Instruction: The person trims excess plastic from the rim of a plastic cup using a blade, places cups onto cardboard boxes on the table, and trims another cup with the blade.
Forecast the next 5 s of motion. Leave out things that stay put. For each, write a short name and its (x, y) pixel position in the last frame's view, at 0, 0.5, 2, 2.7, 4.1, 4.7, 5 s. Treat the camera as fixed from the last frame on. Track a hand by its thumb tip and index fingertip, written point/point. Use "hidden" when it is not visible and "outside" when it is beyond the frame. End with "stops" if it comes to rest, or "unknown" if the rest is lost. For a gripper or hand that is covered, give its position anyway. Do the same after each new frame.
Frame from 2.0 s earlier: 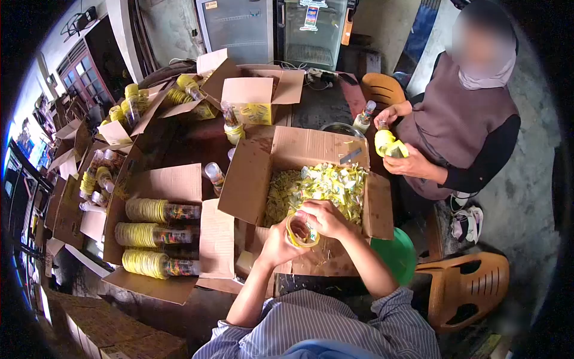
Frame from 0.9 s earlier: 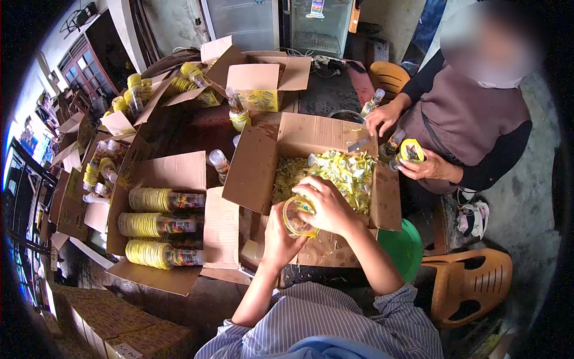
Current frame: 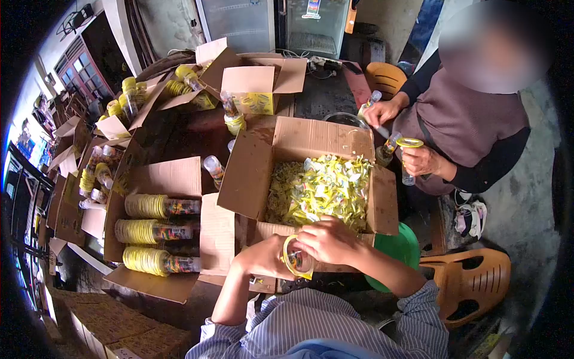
clear plastic cup with yellow rim: (298, 258) (305, 254) (266, 214) (253, 216) (251, 220) (291, 234) (294, 230)
thin yellow lid strip: hidden hidden (305, 235) (312, 220) hidden hidden hidden
left hand: (293, 280)/(302, 254) (309, 274)/(311, 243) (279, 216)/(257, 201) (270, 219)/(248, 202) (269, 234)/(242, 213) (308, 248)/(282, 218) (308, 246)/(284, 215)
right hand: (298, 247)/(307, 242) (304, 235)/(320, 238) (311, 249)/(319, 250) (327, 180)/(320, 178) (358, 244)/(364, 234) (352, 249)/(356, 239) (354, 245)/(353, 241)

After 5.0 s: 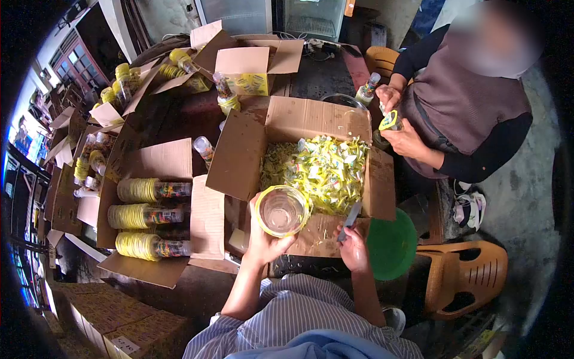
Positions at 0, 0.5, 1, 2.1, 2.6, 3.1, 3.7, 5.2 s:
clear plastic cup with yellow rim: (282, 212) (275, 203) (279, 204) (286, 210) (292, 214) stops
flat metal blade: (350, 221) (347, 218) (351, 220) (350, 225) (353, 215) (320, 212) (308, 217) (328, 208)
left hand: (297, 229)/(272, 195) (288, 218)/(269, 190) (292, 219)/(273, 192) (297, 228)/(279, 195) (305, 230)/(280, 198) (306, 228)/(281, 199) (307, 236)/(282, 202) (308, 237)/(281, 200)
right hand: (348, 229)/(347, 225) (347, 226)/(346, 225) (350, 227)/(350, 228) (343, 235)/(350, 229) (353, 231)/(354, 226) (335, 220)/(331, 214) (329, 225)/(324, 215) (332, 216)/(335, 212)

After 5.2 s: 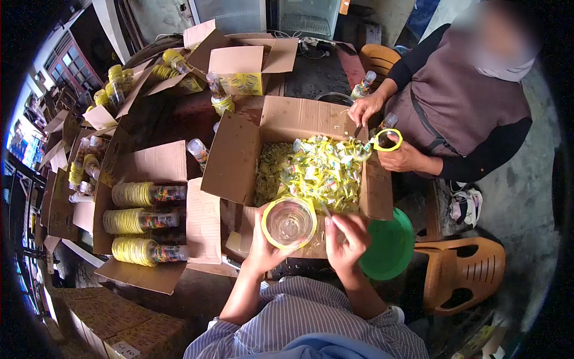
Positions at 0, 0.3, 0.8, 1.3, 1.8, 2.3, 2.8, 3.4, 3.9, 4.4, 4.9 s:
flat metal blade: (326, 212) (318, 217) (319, 211) (318, 207) (319, 212) (322, 213) (326, 214) (320, 211) (316, 210) (315, 208) (316, 205)
left hand: (306, 242)/(277, 205) (306, 241)/(277, 204) (307, 242)/(284, 207) (306, 244)/(291, 209) (301, 241)/(286, 205) (304, 246)/(290, 210) (304, 246)/(293, 210) (302, 248)/(299, 213) (302, 245)/(298, 212) (298, 242)/(297, 209) (310, 236)/(291, 201)

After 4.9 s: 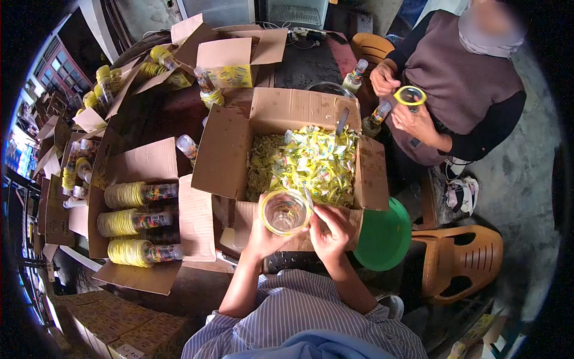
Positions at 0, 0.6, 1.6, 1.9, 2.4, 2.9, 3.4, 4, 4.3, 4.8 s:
clear plastic cup with yellow rim: (285, 212) (288, 219) (291, 216) (292, 217) (296, 222) (294, 219) (293, 220) (294, 222) stops
flat metal blade: (309, 198) (313, 207) (317, 203) (322, 200) (321, 201) (321, 206) (320, 215) (322, 213) (319, 208) (316, 204)
left hand: (304, 230)/(282, 195) (303, 235)/(283, 200) (306, 234)/(290, 199) (307, 236)/(292, 200) (307, 240)/(295, 204) (306, 241)/(292, 205) (306, 238)/(294, 203) (306, 239)/(293, 204) (307, 240)/(299, 206) (305, 246)/(298, 208)
right hand: (314, 213)/(317, 205) (316, 220)/(319, 214) (317, 221)/(323, 212) (321, 216)/(327, 209) (323, 218)/(327, 210) (319, 222)/(325, 215) (323, 227)/(328, 224) (319, 229)/(326, 223) (321, 223)/(325, 216) (321, 219)/(322, 209)

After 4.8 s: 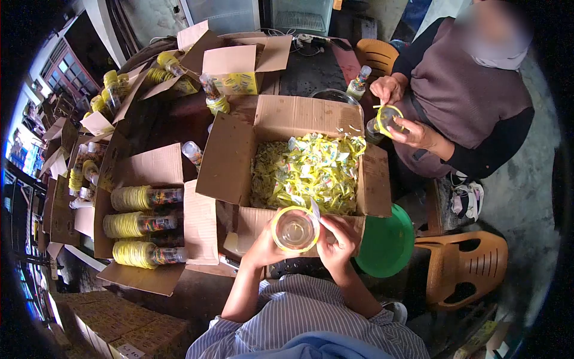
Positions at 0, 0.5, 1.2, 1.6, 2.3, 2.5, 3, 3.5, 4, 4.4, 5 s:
clear plastic cup with yellow rim: (295, 230) (292, 225) (291, 220) (293, 218) (291, 217) (291, 218) (293, 208) (293, 209) (293, 217) (293, 224) (284, 217)
flat metal blade: (316, 210) (313, 202) (314, 212) (318, 196) (316, 207) (317, 208) (324, 191) (317, 195) (326, 189) (331, 208) (338, 202)
left hand: (305, 252)/(299, 214) (305, 242)/(292, 208) (303, 238)/(291, 208) (304, 237)/(295, 204) (305, 235)/(292, 203) (305, 237)/(291, 203) (301, 219)/(293, 189) (306, 225)/(294, 194) (300, 227)/(295, 198) (285, 220)/(288, 198) (295, 238)/(282, 199)
right hand: (321, 225)/(321, 215) (319, 218)/(321, 210) (315, 226)/(320, 221) (320, 214)/(324, 206) (315, 223)/(321, 217) (316, 224)/(321, 218) (322, 207)/(328, 202) (318, 212)/(322, 205) (325, 206)/(331, 200) (328, 220)/(335, 216) (341, 214)/(341, 206)

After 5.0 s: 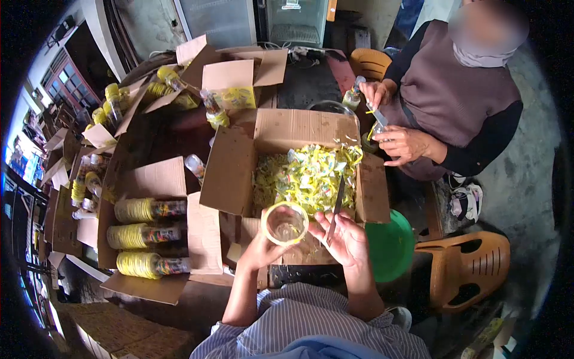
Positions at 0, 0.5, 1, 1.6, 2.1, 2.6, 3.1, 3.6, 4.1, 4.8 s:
clear plastic cup with yellow rim: (285, 225) (288, 225) (313, 233) (324, 238) (300, 228) (277, 226) (268, 204) (272, 213) (269, 224) (273, 224)
flat metal blade: (336, 208) (333, 207) (356, 207) (365, 203) (333, 181) (326, 183) (313, 188) (310, 204) (292, 216) (292, 210)
left hand: (297, 245)/(283, 208) (298, 246)/(286, 212) (322, 251)/(310, 218) (336, 256)/(325, 225) (308, 240)/(301, 212) (267, 215)/(275, 203) (247, 190)/(270, 185) (281, 225)/(267, 197) (288, 237)/(259, 206) (290, 247)/(269, 208)
right hand: (339, 219)/(339, 212) (336, 218)/(335, 212) (357, 219)/(357, 210) (367, 214)/(364, 210) (334, 190)/(335, 186) (327, 192)/(323, 187) (317, 196)/(313, 190) (311, 214)/(315, 212) (292, 230)/(298, 226) (297, 220)/(299, 215)

